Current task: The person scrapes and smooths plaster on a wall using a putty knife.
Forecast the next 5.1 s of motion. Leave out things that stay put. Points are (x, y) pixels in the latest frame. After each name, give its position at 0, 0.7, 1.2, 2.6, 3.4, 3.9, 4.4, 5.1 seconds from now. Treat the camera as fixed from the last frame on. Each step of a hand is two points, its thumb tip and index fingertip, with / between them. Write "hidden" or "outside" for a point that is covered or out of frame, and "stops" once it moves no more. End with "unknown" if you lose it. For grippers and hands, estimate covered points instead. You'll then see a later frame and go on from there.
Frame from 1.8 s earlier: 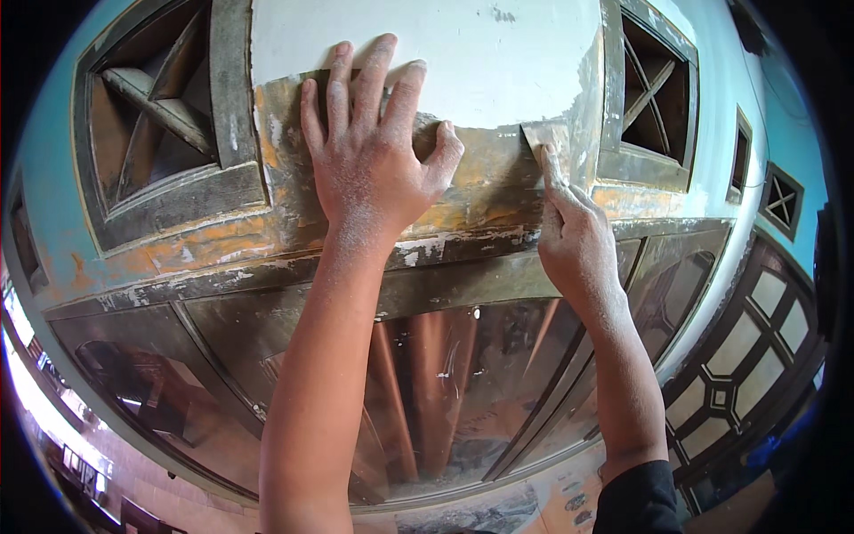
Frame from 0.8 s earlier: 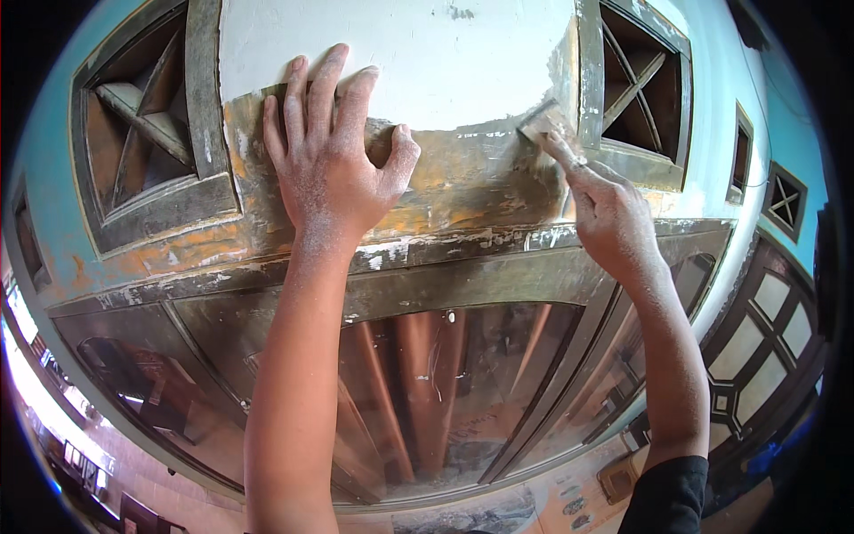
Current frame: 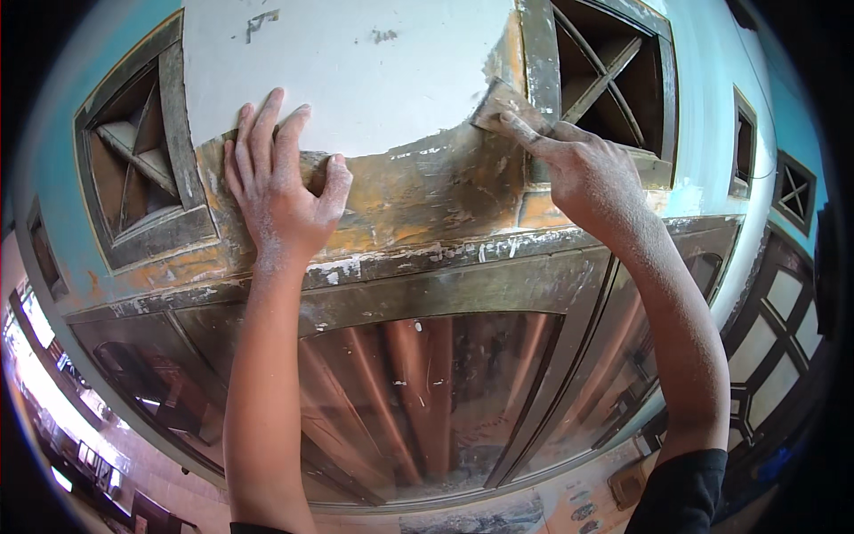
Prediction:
metal putty knife with wooden handle: (507, 112) (511, 89) (514, 79) (517, 48) (508, 39) (488, 58) (484, 50) (473, 36)
right hand: (566, 156)/(510, 118) (576, 106)/(514, 96) (579, 113)/(522, 90) (585, 72)/(535, 55) (579, 46)/(513, 39) (542, 92)/(493, 57) (502, 117)/(502, 59) (486, 93)/(481, 66)

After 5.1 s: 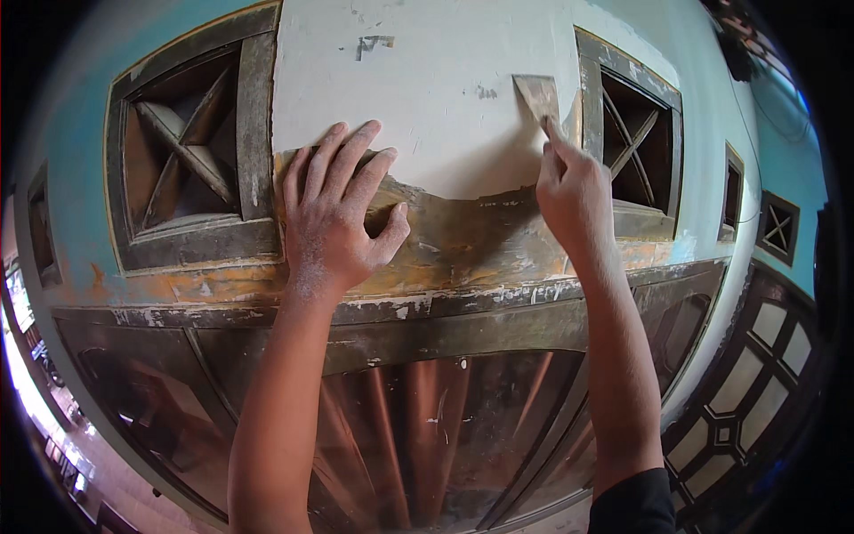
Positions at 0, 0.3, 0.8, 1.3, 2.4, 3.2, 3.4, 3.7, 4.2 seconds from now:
metal putty knife with wooden handle: (542, 105) (550, 84) (546, 105) (548, 97) (538, 68) (545, 20) (547, 78) (536, 176) (524, 127)
right hand: (548, 158)/(542, 132) (553, 137)/(549, 138) (554, 139)/(550, 120) (557, 132)/(552, 137) (548, 108)/(546, 110) (557, 52)/(553, 45) (558, 126)/(553, 101) (538, 239)/(541, 183) (536, 186)/(528, 141)

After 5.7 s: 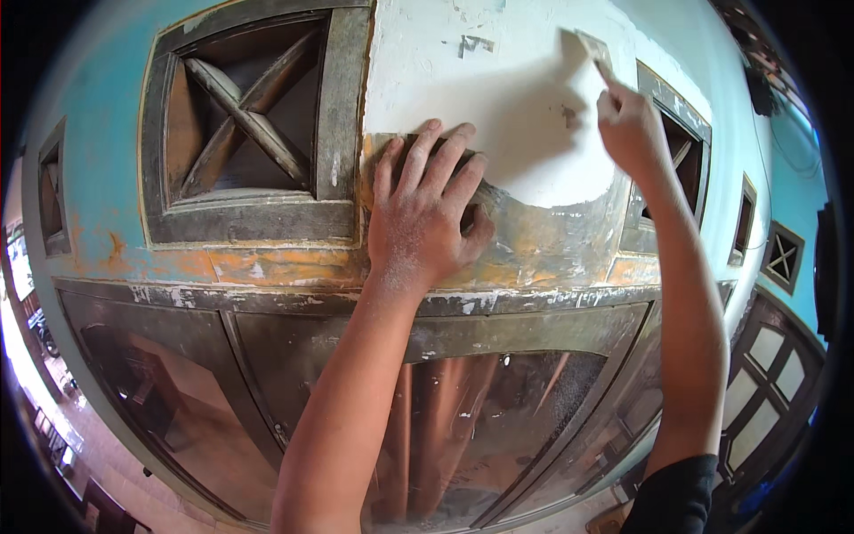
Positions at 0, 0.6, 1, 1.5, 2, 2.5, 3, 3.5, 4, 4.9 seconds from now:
metal putty knife with wooden handle: (596, 53) (564, 158) (563, 125) (560, 123) (559, 67) (557, 30) (561, 10) (595, 84) (566, 94) (473, 37)
left hand: (471, 210)/(474, 162) (472, 206)/(476, 160) (473, 204)/(479, 158) (472, 206)/(475, 161) (474, 208)/(475, 162) (473, 209)/(474, 162) (470, 210)/(474, 163) (491, 186)/(483, 127) (552, 160)/(539, 89) (432, 103)/(456, 42)
right hand: (604, 95)/(594, 66) (566, 220)/(564, 168) (561, 186)/(557, 164) (558, 180)/(556, 167) (559, 110)/(555, 114) (554, 66)/(552, 59) (562, 51)/(553, 35) (590, 100)/(567, 92) (572, 121)/(551, 139) (552, 108)/(559, 65)

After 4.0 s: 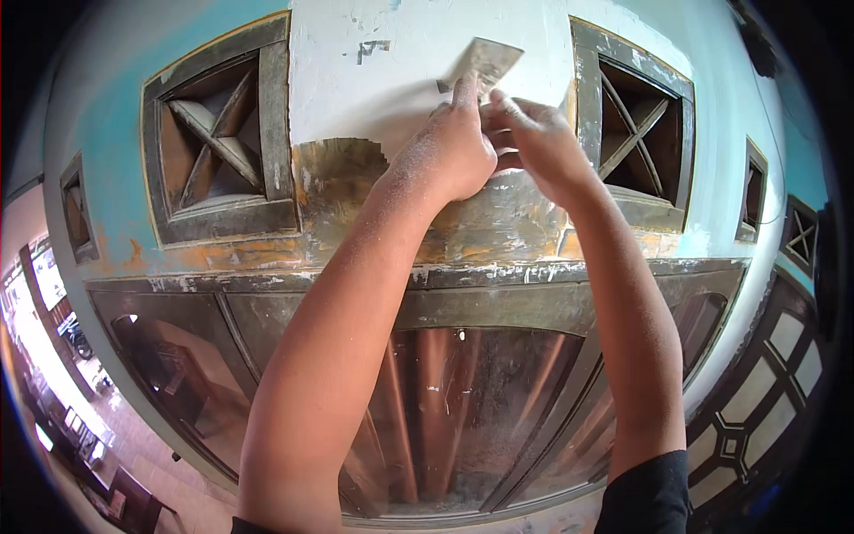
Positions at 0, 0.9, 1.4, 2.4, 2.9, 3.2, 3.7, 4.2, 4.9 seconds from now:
metal putty knife with wooden handle: (483, 69) (384, 38) (390, 122) (406, 49) (407, 13) outside (356, 74) (336, 111) (343, 21)
left hand: (474, 137)/(459, 70) (357, 105)/(370, 47) (376, 204)/(380, 135) (411, 122)/(398, 65) (406, 66)/(397, 19) (404, 48)/(400, 3) (350, 157)/(355, 94) (333, 186)/(338, 130) (343, 78)/(347, 37)
right hand: (496, 94)/(482, 116) (484, 86)/(486, 41) (484, 89)/(493, 44) (485, 93)/(496, 47) stops

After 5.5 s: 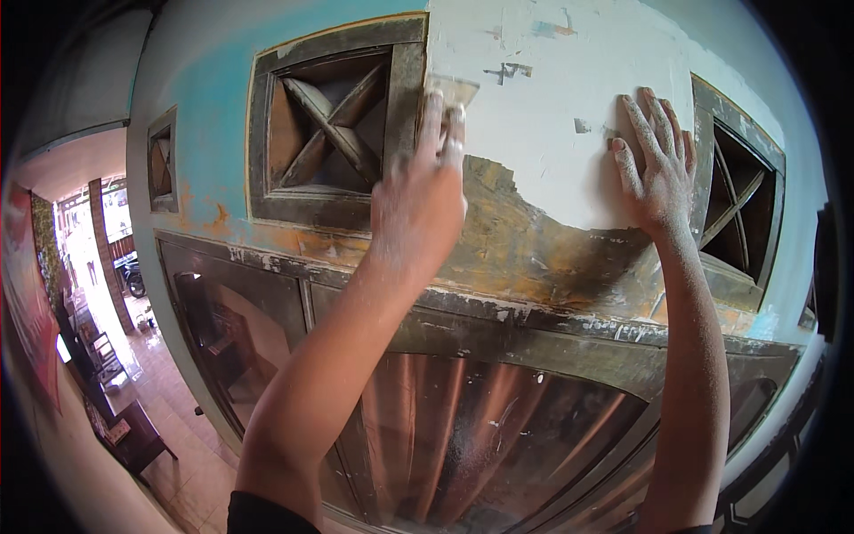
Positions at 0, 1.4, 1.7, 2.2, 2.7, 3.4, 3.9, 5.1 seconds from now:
metal putty knife with wooden handle: (450, 97) (454, 61) (489, 170) (502, 79) (507, 5) (533, 167) (557, 50) (584, 156)
left hand: (431, 178)/(445, 117) (443, 133)/(453, 78) (471, 251)/(492, 184) (490, 152)/(498, 94) (500, 47)/(505, 18) (517, 260)/(533, 191) (548, 110)/(547, 62) (567, 241)/(580, 173)

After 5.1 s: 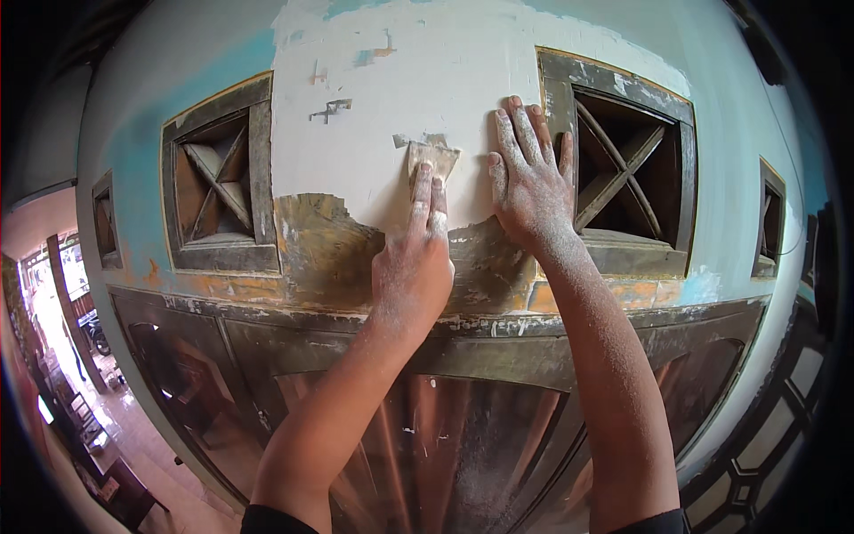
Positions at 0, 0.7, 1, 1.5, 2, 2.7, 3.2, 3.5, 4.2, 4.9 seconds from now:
metal putty knife with wooden handle: (431, 164) (439, 43) (438, 31) (394, 219) (390, 170) (337, 169) (324, 205) (325, 197) (306, 208) (298, 212)
left hand: (428, 249)/(429, 181) (434, 97)/(433, 64) (432, 81)/(432, 72) (384, 305)/(396, 235) (391, 255)/(394, 186) (334, 248)/(341, 182) (325, 284)/(328, 218) (327, 273)/(328, 212) (308, 279)/(312, 220) (303, 281)/(303, 224)
right hand: (496, 156)/(503, 108) (494, 157)/(501, 111) (494, 156)/(500, 110) (495, 158)/(505, 108) (500, 158)/(507, 108) (504, 157)/(510, 108) (452, 169)/(448, 119) stops

